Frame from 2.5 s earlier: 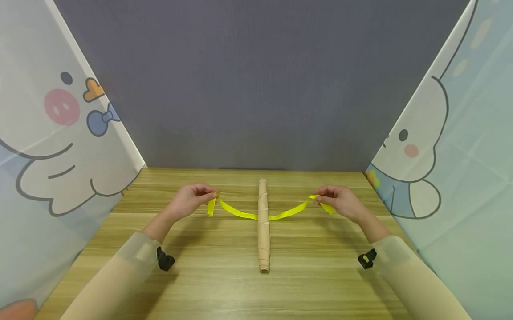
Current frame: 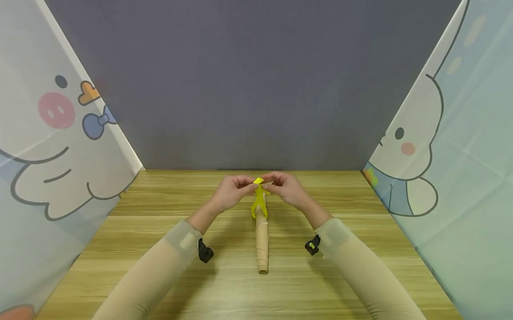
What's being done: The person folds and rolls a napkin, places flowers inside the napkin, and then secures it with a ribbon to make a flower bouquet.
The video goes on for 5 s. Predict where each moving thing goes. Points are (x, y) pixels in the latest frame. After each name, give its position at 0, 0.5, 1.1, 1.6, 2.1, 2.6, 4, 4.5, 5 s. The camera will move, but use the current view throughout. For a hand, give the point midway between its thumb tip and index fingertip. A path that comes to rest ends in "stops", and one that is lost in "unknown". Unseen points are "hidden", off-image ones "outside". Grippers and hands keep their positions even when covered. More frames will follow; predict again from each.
left hand: (258, 186) (256, 186) (242, 186) (228, 189) (228, 193) (227, 195) (242, 186) (254, 197) (256, 208)
right hand: (260, 184) (261, 186) (278, 187) (290, 194) (291, 195) (294, 194) (285, 186) (282, 186) (280, 186)

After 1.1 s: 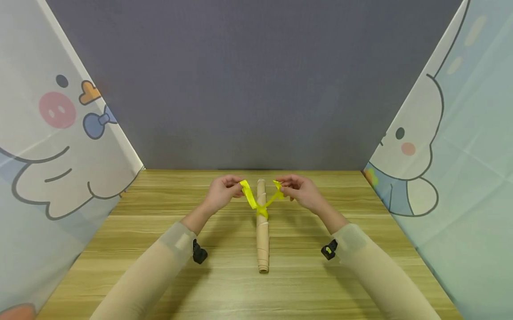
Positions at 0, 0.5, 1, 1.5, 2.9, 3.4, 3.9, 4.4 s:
left hand: (242, 185) (228, 189) (229, 192) (227, 195) (243, 185) (254, 197) (257, 208) (261, 205)
right hand: (278, 187) (290, 194) (292, 194) (295, 193) (286, 186) (283, 186) stops

